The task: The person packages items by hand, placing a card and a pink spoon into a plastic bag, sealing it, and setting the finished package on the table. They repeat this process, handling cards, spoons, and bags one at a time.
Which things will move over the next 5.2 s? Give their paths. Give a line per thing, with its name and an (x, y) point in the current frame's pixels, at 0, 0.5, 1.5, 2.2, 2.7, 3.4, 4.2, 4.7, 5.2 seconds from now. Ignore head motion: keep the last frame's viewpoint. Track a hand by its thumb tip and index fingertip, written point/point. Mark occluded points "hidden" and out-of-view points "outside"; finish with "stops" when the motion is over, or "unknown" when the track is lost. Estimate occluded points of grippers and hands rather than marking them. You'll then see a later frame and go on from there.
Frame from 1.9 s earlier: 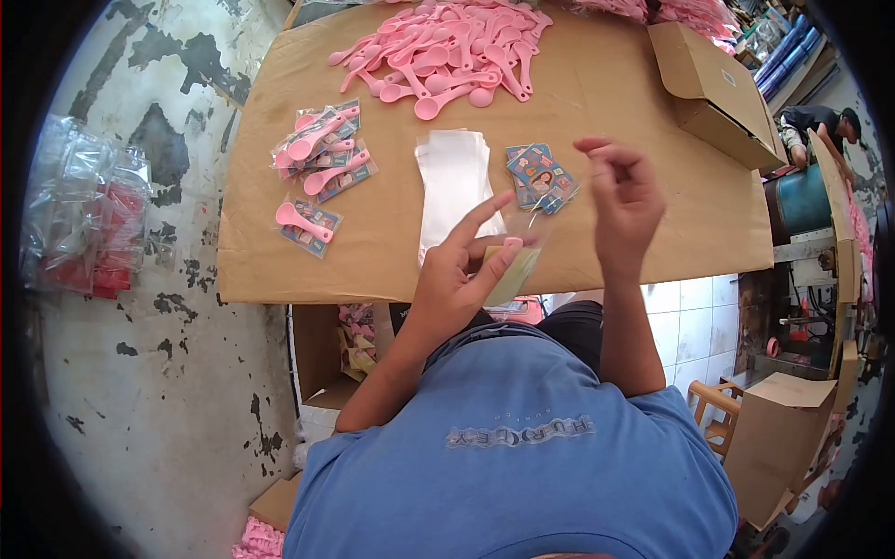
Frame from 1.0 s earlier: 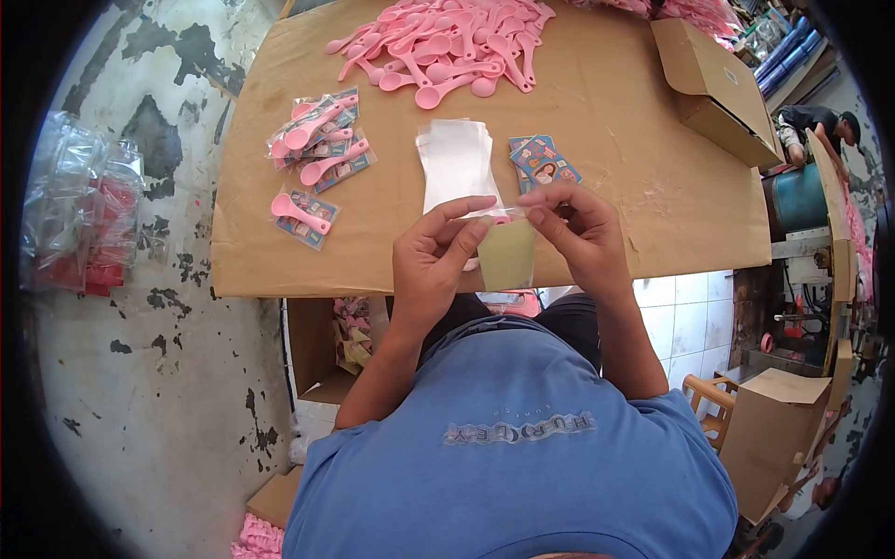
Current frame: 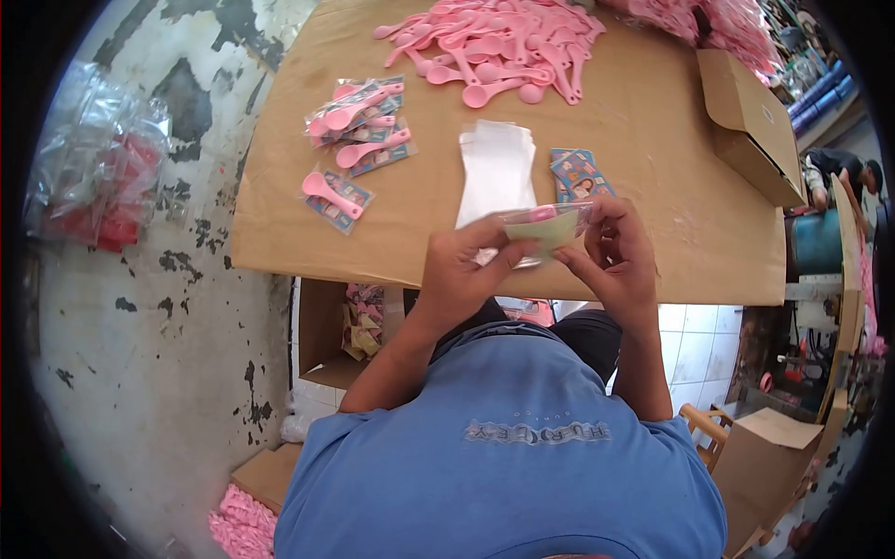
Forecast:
clear bag packed with card and pink spoon: (540, 231) (368, 115) stops
bunch of pink plastic spoons: (555, 63) (555, 63) (555, 63) (555, 63) (555, 63) (555, 63) (561, 62) (606, 115) (631, 129)
small bunch of pink plastic spoons: hidden hidden hidden hidden hidden hidden hidden (603, 34) (583, 36)
left hand: (525, 244)/(532, 214) (351, 175)/(342, 127) (431, 223)/(431, 190) (477, 202)/(483, 173) (439, 202)/(448, 185) (455, 205)/(453, 184) stops
right hand: (562, 255)/(579, 210) (628, 295)/(621, 267) (635, 226)/(626, 186) (622, 241)/(640, 193) (638, 207)/(659, 171) (694, 193)/(697, 174) (554, 41)/(556, 24) (614, 94)/(623, 79) (578, 37)/(592, 21)

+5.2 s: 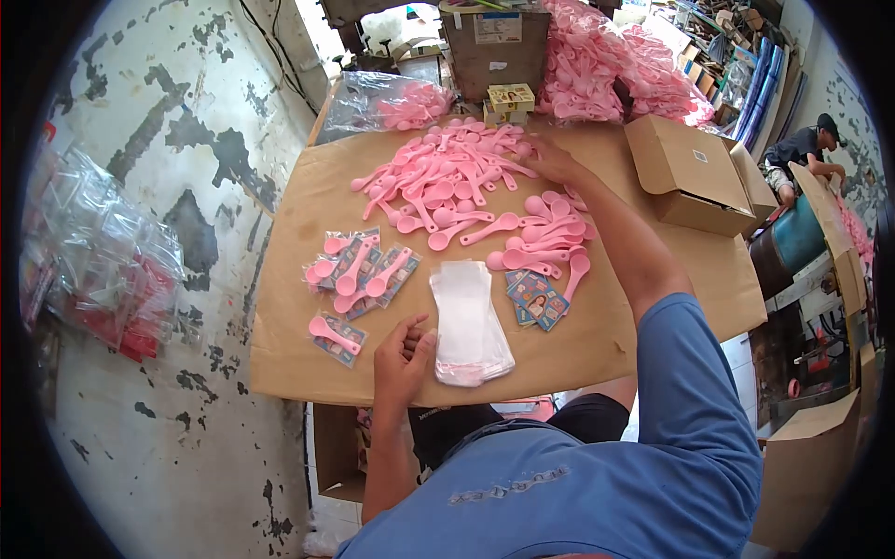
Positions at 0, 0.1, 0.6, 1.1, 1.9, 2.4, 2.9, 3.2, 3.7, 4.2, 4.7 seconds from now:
small bunch of pink plastic spoons: (520, 157) (516, 156) (523, 198) stops
left hand: (432, 337)/(425, 317) (432, 336)/(426, 316) (432, 336)/(426, 316) (432, 336)/(426, 315) (553, 412)/(564, 341) (511, 531)/(574, 481) (527, 404)/(601, 412) (529, 392)/(594, 413) (539, 385)/(582, 429) (547, 381)/(568, 441) (552, 369)/(552, 444)
right hand: (515, 160)/(526, 138) (512, 168)/(520, 144) (550, 203)/(548, 183) (586, 245)/(602, 267) (522, 472)/(474, 362) (607, 519)/(480, 489) (525, 514)/(444, 415) (463, 496)/(400, 395) (519, 532)/(465, 503) (478, 477)/(433, 404) (426, 470)/(394, 387)

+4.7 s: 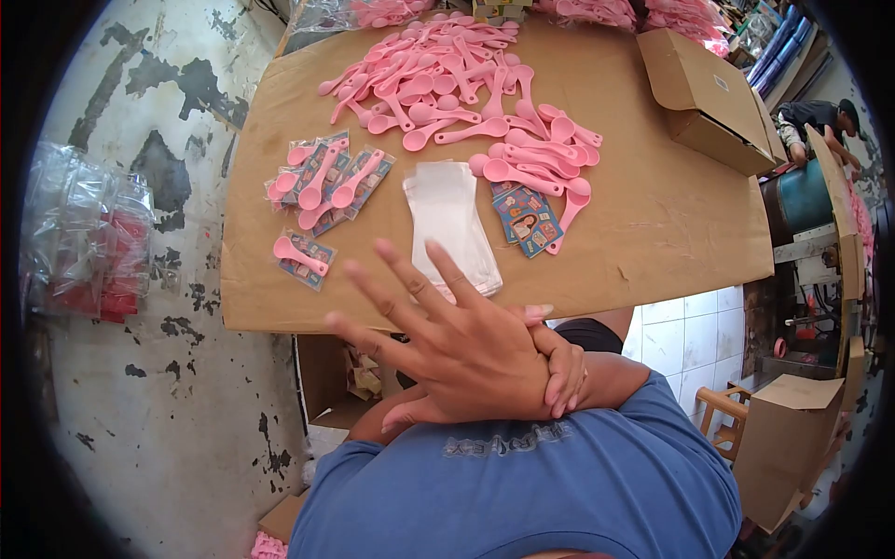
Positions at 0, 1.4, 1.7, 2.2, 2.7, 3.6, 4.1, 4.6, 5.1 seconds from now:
clear plastic bag: hidden (426, 227) (351, 240) (406, 253) (420, 244) (443, 263) (445, 253) (457, 274) (359, 260)
blue picture card: (529, 219) (545, 201) (561, 188) (496, 242) (495, 251) (464, 253) (449, 249) (436, 260) (348, 259)
left hand: (547, 301)/(543, 399) (394, 223)/(395, 226) (341, 231)/(342, 215) (395, 228)/(394, 213) (416, 225)/(412, 208) (452, 250)/(455, 232) (455, 251)/(433, 198) (424, 245)/(416, 196) (312, 231)/(327, 208)
right hand: (394, 421)/(349, 323) (555, 213)/(568, 212) (576, 195)/(575, 186) (513, 255)/(510, 245) (513, 260)/(510, 252) (495, 265)/(493, 251) (478, 262)/(472, 251) (460, 279)/(483, 271) (541, 174)/(537, 160)

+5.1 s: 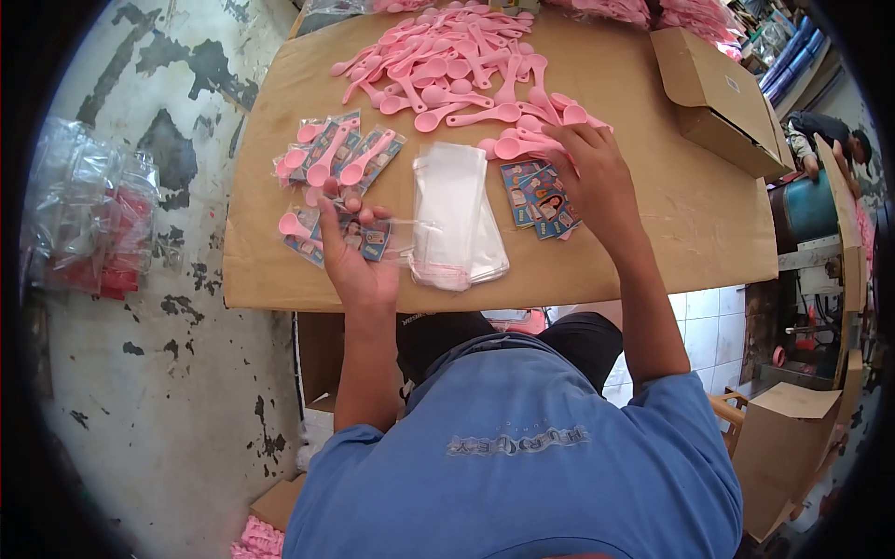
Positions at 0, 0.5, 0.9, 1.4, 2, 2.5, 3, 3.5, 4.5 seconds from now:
clear plastic bag: (366, 235) (358, 219) (388, 217) (465, 227) (457, 241) (486, 257) (511, 242) (496, 264) (500, 259)
blue picture card: (355, 233) (349, 218) (381, 213) (464, 226) (457, 236) (478, 243) (511, 254) (495, 278) (500, 265)
pink plastic spoon: (529, 145) (530, 144) (443, 237) (447, 213) (445, 225) (470, 239) (506, 219) (503, 223) (497, 231)
left hand: (320, 203)/(336, 181) (308, 201)/(328, 172) (336, 197)/(369, 165) (428, 190)/(463, 169) (440, 197)/(480, 181) (451, 205)/(492, 193) (509, 234)/(513, 202) (501, 259)/(485, 197) (494, 244)/(499, 219)
right hand: (553, 158)/(549, 144) (555, 162)/(558, 149) (483, 249)/(483, 239) (504, 251)/(517, 217) (503, 254)/(461, 241) (490, 263)/(463, 242) (512, 251)/(533, 172) (512, 207)/(510, 186) (537, 239)/(528, 223)

